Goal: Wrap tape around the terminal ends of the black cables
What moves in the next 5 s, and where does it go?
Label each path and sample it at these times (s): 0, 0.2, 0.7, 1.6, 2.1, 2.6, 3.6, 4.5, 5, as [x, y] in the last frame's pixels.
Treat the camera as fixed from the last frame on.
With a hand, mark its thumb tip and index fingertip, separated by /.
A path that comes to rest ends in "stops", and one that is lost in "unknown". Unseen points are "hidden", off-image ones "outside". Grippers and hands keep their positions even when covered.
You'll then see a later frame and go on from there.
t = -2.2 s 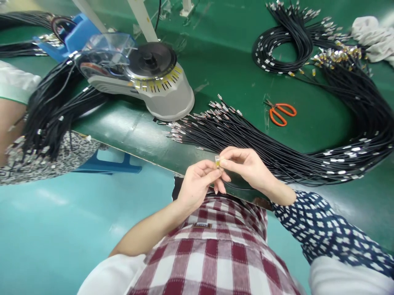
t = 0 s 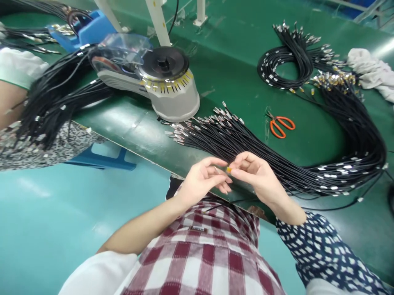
black cable with metal connector: [222, 173] [221, 177] [222, 182] [220, 182] [220, 181] [220, 183] [222, 187] [223, 190] [225, 201]
piece of yellow tape: [228, 170] [227, 169] [226, 170] [223, 170] [223, 170] [223, 171] [222, 173] [221, 177] [218, 180]
left hand: [230, 177]/[226, 167] [231, 175]/[223, 165] [232, 176]/[226, 164] [229, 175]/[224, 164] [222, 169]/[221, 166] [226, 174]/[224, 163] [226, 177]/[220, 179] [229, 184]/[224, 187] [225, 185]/[224, 187]
right hand: [233, 170]/[238, 165] [229, 172]/[235, 165] [226, 172]/[232, 165] [222, 171]/[231, 167] [224, 171]/[231, 170] [227, 170]/[234, 172] [225, 169]/[236, 164] [224, 178]/[233, 165] [229, 160]/[231, 156]

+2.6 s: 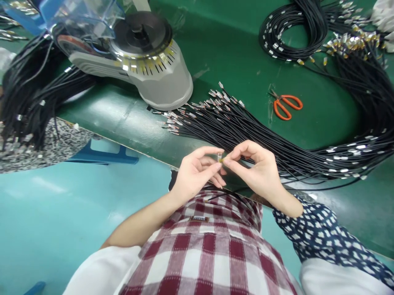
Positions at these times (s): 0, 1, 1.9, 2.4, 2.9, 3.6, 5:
black cable with metal connector: [219, 174] [220, 178] [222, 181] [225, 192] [213, 190] hidden hidden
black cable with metal connector: hidden hidden hidden hidden [227, 148] [199, 175] [199, 172]
piece of yellow tape: [222, 161] [221, 162] [219, 167] [216, 170] [196, 185] hidden hidden
left hand: [224, 164]/[222, 152] [225, 167]/[219, 169] [229, 174]/[223, 177] [223, 175]/[224, 177] [194, 177]/[189, 188] [197, 152]/[202, 149] [201, 154]/[199, 147]
right hand: [225, 160]/[234, 161] [223, 158]/[235, 152] [223, 169]/[232, 153] [227, 148]/[229, 144] [224, 149]/[229, 152] [203, 111]/[202, 114] [203, 139]/[208, 142]

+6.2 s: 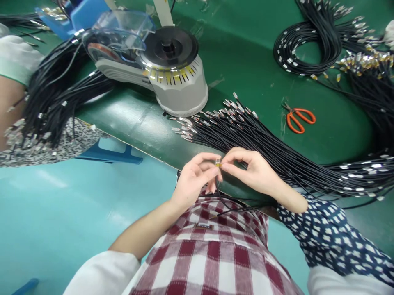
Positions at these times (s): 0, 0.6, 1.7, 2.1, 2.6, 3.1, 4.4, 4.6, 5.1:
black cable with metal connector: hidden hidden hidden [228, 154] [213, 199] [213, 207] [213, 204] stops
piece of yellow tape: [219, 165] [221, 170] [206, 178] hidden hidden hidden hidden hidden hidden
piece of yellow tape: hidden hidden hidden hidden [225, 167] [221, 177] [222, 181] [221, 179] [222, 176]
left hand: [220, 168]/[218, 161] [224, 171]/[220, 177] [213, 184]/[205, 185] [195, 159]/[195, 149] [217, 174]/[214, 164] [222, 180]/[221, 168] [224, 180]/[219, 180] [222, 178]/[218, 182] [220, 177]/[217, 175]
right hand: [223, 165]/[223, 171] [221, 167]/[225, 174] [223, 147]/[227, 146] [230, 153]/[232, 156] [228, 170]/[230, 160] [222, 179]/[230, 165] [226, 180]/[230, 178] [223, 179]/[221, 176] [224, 177]/[224, 178]

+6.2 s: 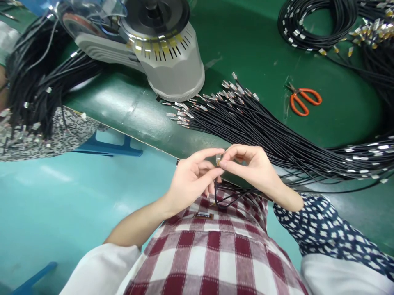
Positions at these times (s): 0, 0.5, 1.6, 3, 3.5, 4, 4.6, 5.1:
black cable with metal connector: hidden hidden hidden [229, 141] [217, 168] [213, 171] [208, 165] [206, 166]
left hand: [224, 169]/[224, 151] [219, 160]/[221, 150] [226, 168]/[219, 171] [198, 134]/[196, 131] [217, 153]/[217, 153] [217, 156]/[216, 157] [210, 148]/[210, 153] [209, 148]/[207, 153]
right hand: [219, 162]/[224, 167] [220, 161]/[223, 166] [223, 162]/[227, 168] [231, 144]/[231, 144] [212, 139]/[214, 142] [196, 139]/[211, 148] [188, 32]/[193, 50] [172, 20]/[179, 30]

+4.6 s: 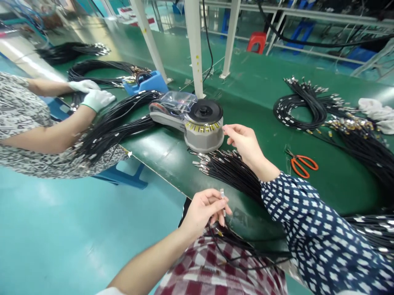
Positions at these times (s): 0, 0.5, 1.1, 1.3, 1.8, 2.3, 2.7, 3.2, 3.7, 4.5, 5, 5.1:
black cable with metal connector: [225, 216] [223, 216] [223, 211] [227, 212] [229, 213] [229, 216] [226, 213] [226, 216] [228, 216] [233, 220] stops
piece of yellow tape: hidden [217, 121] [227, 176] [231, 197] [231, 200] [230, 201] [230, 196] [228, 200] [228, 200] stops
left hand: [229, 200]/[226, 203] [227, 200]/[224, 203] [227, 199]/[225, 195] [230, 202]/[228, 193] [232, 205]/[234, 195] [233, 207]/[234, 196] [226, 198]/[228, 194] [229, 204]/[225, 197] [232, 206]/[226, 207] [237, 211]/[229, 212] [235, 210]/[234, 215] [234, 208]/[233, 213]
right hand: [223, 127]/[222, 132] [216, 122]/[217, 124] [226, 178]/[229, 177] [231, 198]/[233, 202] [234, 199]/[235, 205] [233, 201]/[234, 205] [234, 195]/[229, 199] [231, 200]/[230, 202] [230, 199]/[230, 204] [233, 202]/[234, 206] [230, 203]/[230, 206] [232, 198]/[230, 202]

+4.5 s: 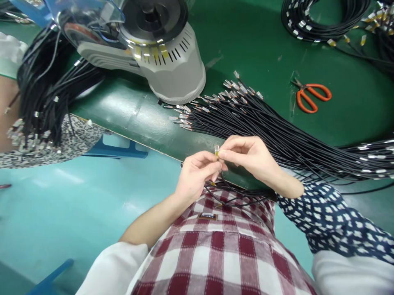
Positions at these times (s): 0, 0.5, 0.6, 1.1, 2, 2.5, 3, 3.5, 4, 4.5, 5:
black cable with metal connector: [220, 172] [220, 173] [220, 172] [203, 173] hidden hidden hidden hidden hidden hidden hidden
piece of yellow tape: [217, 155] [215, 156] [216, 156] [188, 165] hidden hidden hidden hidden hidden hidden hidden
left hand: [225, 163]/[217, 164] [223, 161]/[223, 167] [222, 160]/[222, 165] [204, 175]/[194, 189] [213, 160]/[214, 149] [220, 159]/[215, 161] [217, 155]/[211, 160] [209, 154]/[208, 150] [216, 159]/[221, 139] [217, 160]/[221, 140] [211, 153]/[219, 141]
right hand: [217, 154]/[221, 158] [215, 155]/[217, 159] [218, 150]/[217, 155] [228, 135]/[232, 135] [221, 151]/[218, 137] [227, 157]/[221, 152] [230, 142]/[222, 142] [219, 156]/[221, 158] [215, 154]/[217, 157] stops

